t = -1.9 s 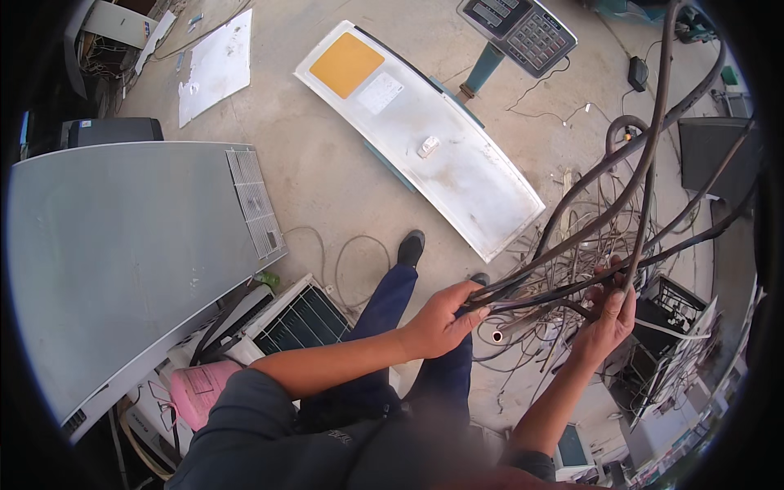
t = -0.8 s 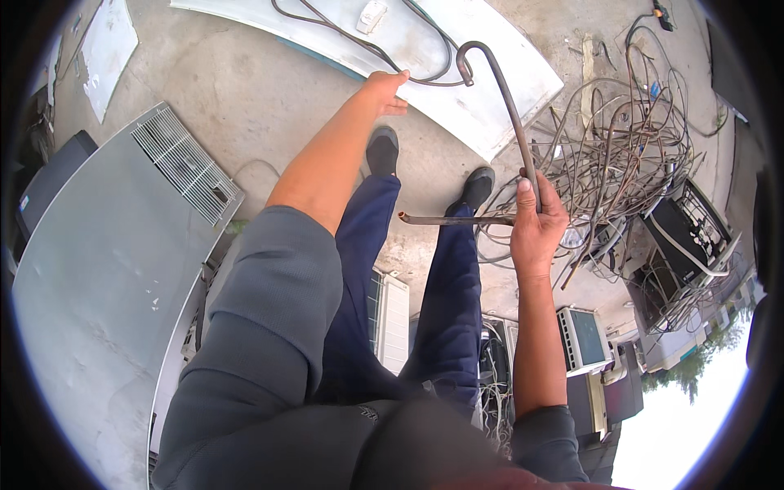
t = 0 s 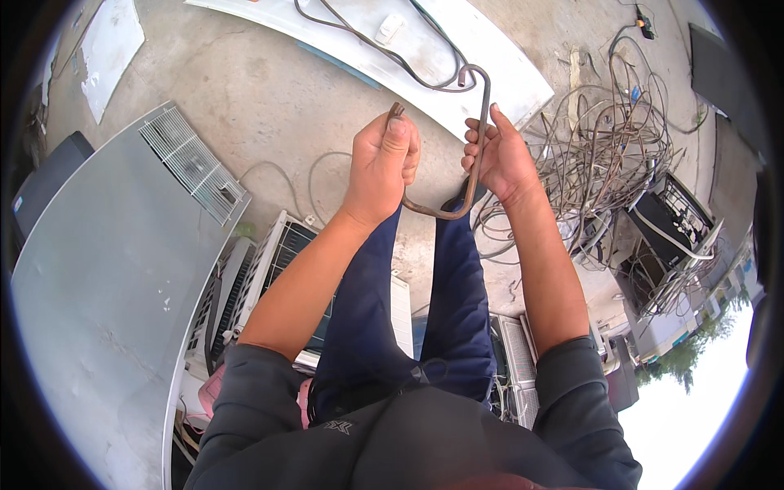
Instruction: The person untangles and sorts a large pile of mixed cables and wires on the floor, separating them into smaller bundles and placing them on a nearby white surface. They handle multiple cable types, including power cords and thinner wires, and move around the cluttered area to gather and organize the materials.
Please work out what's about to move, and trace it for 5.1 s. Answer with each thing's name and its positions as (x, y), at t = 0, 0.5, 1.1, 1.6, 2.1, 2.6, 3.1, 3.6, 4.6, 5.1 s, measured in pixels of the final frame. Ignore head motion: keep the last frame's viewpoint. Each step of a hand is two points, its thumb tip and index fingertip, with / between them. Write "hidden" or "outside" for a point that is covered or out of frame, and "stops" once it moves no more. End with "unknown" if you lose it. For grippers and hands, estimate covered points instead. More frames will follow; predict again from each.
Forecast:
short hooked copper pipe: (475, 171) (468, 217) (480, 209) (492, 202) (387, 43) (386, 35) stops
long thick copper pipe: hidden hidden hidden hidden (584, 191) (584, 191) (595, 152) (638, 225) (601, 200) (591, 172)
left hand: (396, 120)/(407, 151) (426, 142)/(422, 184) (455, 114)/(445, 153) (464, 114)/(460, 148) (347, 22)/(364, 38) (507, 169)/(484, 170) (527, 203)/(507, 194) (530, 184)/(507, 174) (475, 145)/(458, 139) (539, 187)/(513, 176)
right hand: (498, 107)/(476, 124) (507, 111)/(494, 129) (522, 92)/(513, 108) (507, 78)/(501, 109) (509, 217)/(500, 220) (508, 228)/(507, 237) (561, 219)/(560, 222) (575, 300)/(573, 310) (553, 284)/(547, 292) (570, 239)/(562, 232)

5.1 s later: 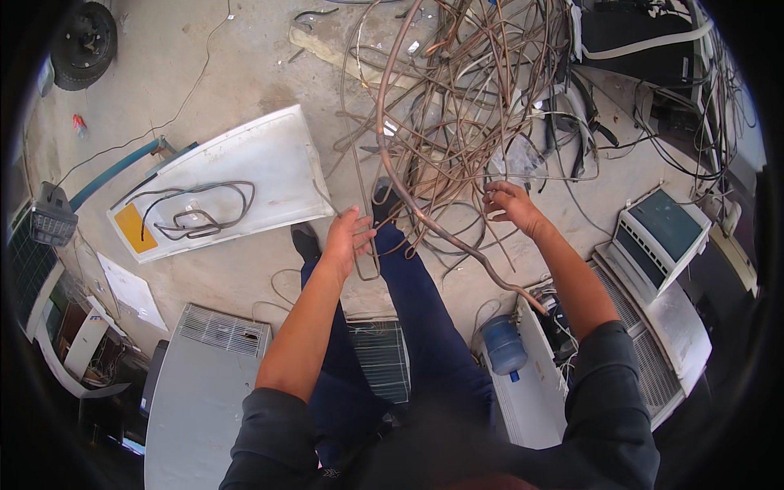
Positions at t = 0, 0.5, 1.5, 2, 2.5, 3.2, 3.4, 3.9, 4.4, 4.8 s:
looped copper tubing: hidden (458, 102) (450, 196) (434, 168) (372, 255) (196, 274) (199, 225) (206, 218) stops
long thin tube with U-shaped end: (361, 184) (377, 193) hidden hidden (291, 238) (326, 189) (333, 180) (346, 163) (430, 274) (460, 279)
left hand: (359, 209)/(351, 209) (388, 222)/(374, 221) (390, 217)/(381, 205) (392, 157)/(384, 154) (324, 321)/(335, 321) (213, 276)/(210, 270) (199, 233)/(204, 233) (240, 266)/(241, 261) (331, 179)/(335, 172) (424, 142)/(434, 146)
right hand: (493, 196)/(485, 191) (482, 23)/(475, 28) (494, 327)/(497, 347) (488, 264)/(497, 262) (389, 334)/(365, 311) (229, 315)/(223, 290) (246, 281)/(248, 254) (349, 191)/(353, 202) (463, 338)/(458, 337) (491, 397)/(487, 393)

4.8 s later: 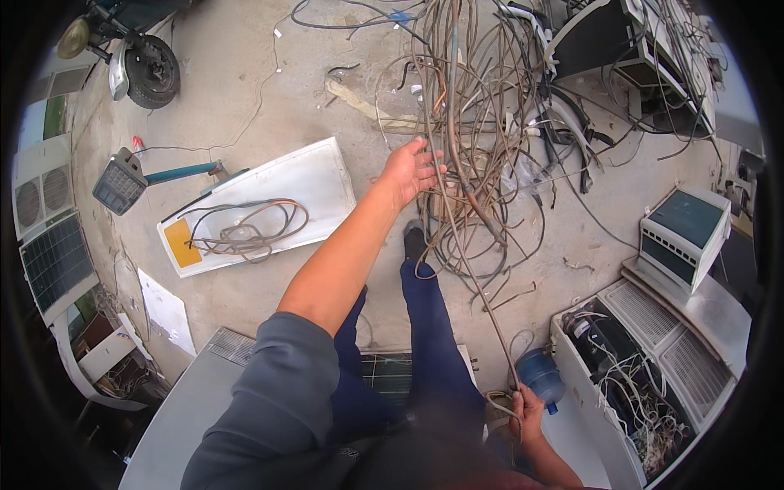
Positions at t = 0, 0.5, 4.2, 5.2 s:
long thick copper pipe: (452, 135) (452, 135) (169, 155) (345, 230)
long thin tube with U-shaped end: (463, 251) (457, 234) (340, 217) (340, 217)
left hand: (421, 142)/(432, 149) (437, 155)/(445, 170) (172, 335)/(181, 362) (265, 298)/(265, 308)
right hand: (514, 391)/(510, 388) (566, 335)/(570, 340) unknown

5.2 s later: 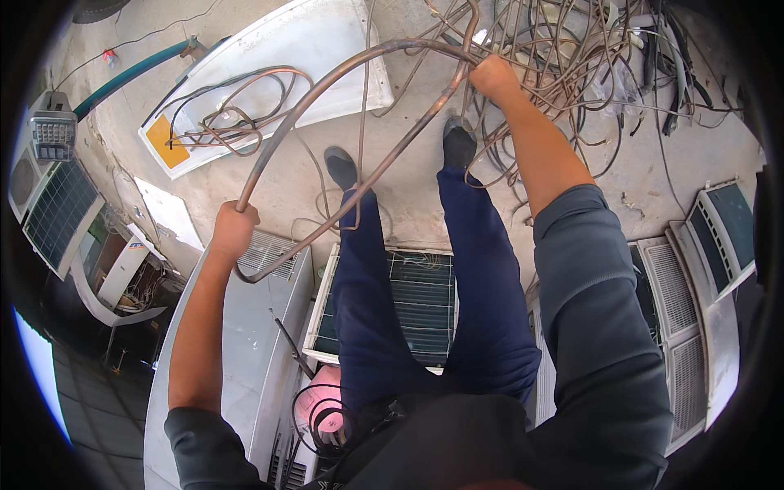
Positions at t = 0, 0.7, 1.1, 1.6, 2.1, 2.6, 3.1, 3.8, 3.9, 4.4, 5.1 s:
long thick copper pipe: (368, 104) (352, 313) (247, 343) (189, 126) (204, 117) (210, 110) (205, 138) (222, 125) (211, 135) (213, 132) (246, 126)
long thin tube with U-shaped end: (365, 104) (365, 104) hidden hidden hidden hidden hidden hidden hidden hidden (337, 152)
left hand: (251, 213)/(253, 225) (250, 300)/(242, 299) (209, 304)/(205, 303) (198, 181)/(195, 178) (243, 181)/(243, 169) (250, 210)/(259, 197) (262, 225)/(268, 216) (256, 231)/(266, 218) (251, 227)/(265, 212) (260, 217)/(275, 209) (379, 204)/(389, 195)
right hand: (472, 71)/(482, 75) (613, 291)/(571, 245) (344, 427)/(420, 280) (167, 79)/(188, 66) (289, 104)/(298, 103) (261, 100)/(264, 108) (264, 156)/(270, 163) (277, 164)/(272, 174) (278, 156)/(278, 166) (271, 176)/(288, 175) (460, 180)/(467, 178)

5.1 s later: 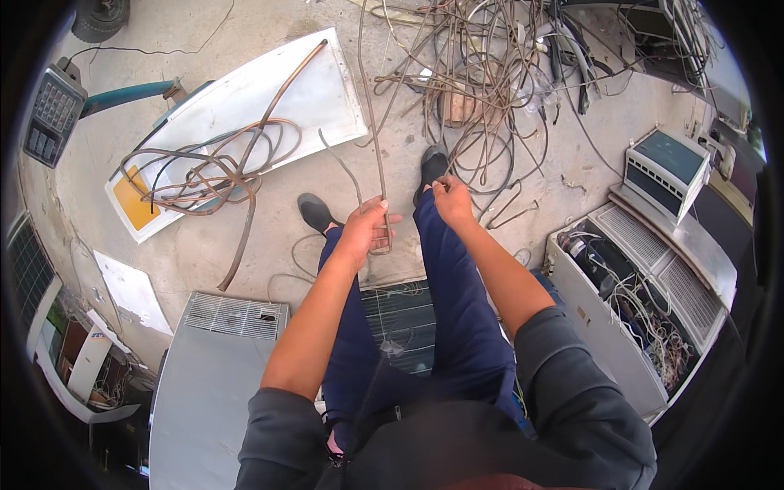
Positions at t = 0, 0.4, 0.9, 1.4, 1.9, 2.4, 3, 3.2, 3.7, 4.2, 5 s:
long thin tube with U-shaped end: (374, 129) (372, 141) (406, 88) (413, 70) (393, 77) (391, 100) (401, 101) (422, 118) hidden hidden hidden
tangled bundle of copper tubing: (478, 73) (478, 73) (498, 83) (499, 103) (450, 127) (450, 127) (447, 133) (447, 127) (602, 182) (684, 280) (695, 226)
left hand: (383, 202)/(383, 203) (389, 213)/(393, 225) (453, 216)/(447, 235) (450, 201)/(410, 159) (409, 190)/(389, 177) (410, 191)/(380, 174) (420, 177)/(405, 180) (450, 187)/(433, 185) (553, 226)/(537, 226) (572, 232)/(549, 205) (643, 148)/(618, 130)
right hand: (436, 182)/(439, 182) (442, 101)/(457, 73) (497, 136)/(502, 128) (504, 168)/(505, 168) (460, 199)/(468, 185) (494, 199)/(496, 206) (505, 166)/(499, 170) (494, 160)/(486, 164) (610, 243)/(609, 235) (651, 336)/(656, 324) (724, 306)/(725, 281)

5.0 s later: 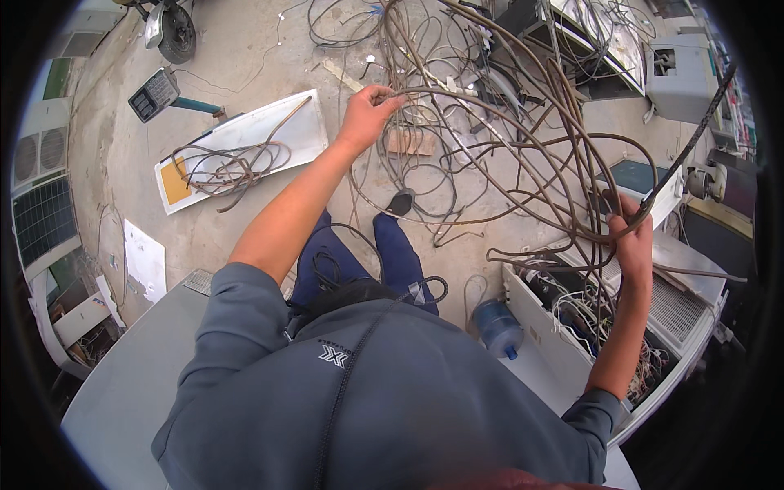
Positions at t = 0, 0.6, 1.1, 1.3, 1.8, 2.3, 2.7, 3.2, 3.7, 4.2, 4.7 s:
tangled bundle of copper tubing: (514, 147) (240, 113) (173, 163) (167, 182) (177, 183) (199, 190) (207, 180) (211, 179) (216, 177) stops
left hand: (399, 100)/(393, 101) (114, 185)/(116, 182) (170, 280)/(188, 275) (174, 291)/(186, 284) (166, 297)/(170, 294) (187, 294)/(192, 294) (190, 265)/(193, 264) (201, 253)/(205, 254) (213, 247)/(220, 250) (178, 254)/(180, 255) (174, 238)/(174, 238)
right hand: (612, 219)/(606, 196) (200, 114)/(204, 102) (114, 166)/(121, 158) (121, 191)/(125, 180) (136, 172)/(141, 164) (182, 175)/(188, 176) (220, 147)/(225, 144) (240, 145)/(248, 140) (227, 154)/(235, 142) (210, 129)/(219, 115) (207, 141)/(216, 130)

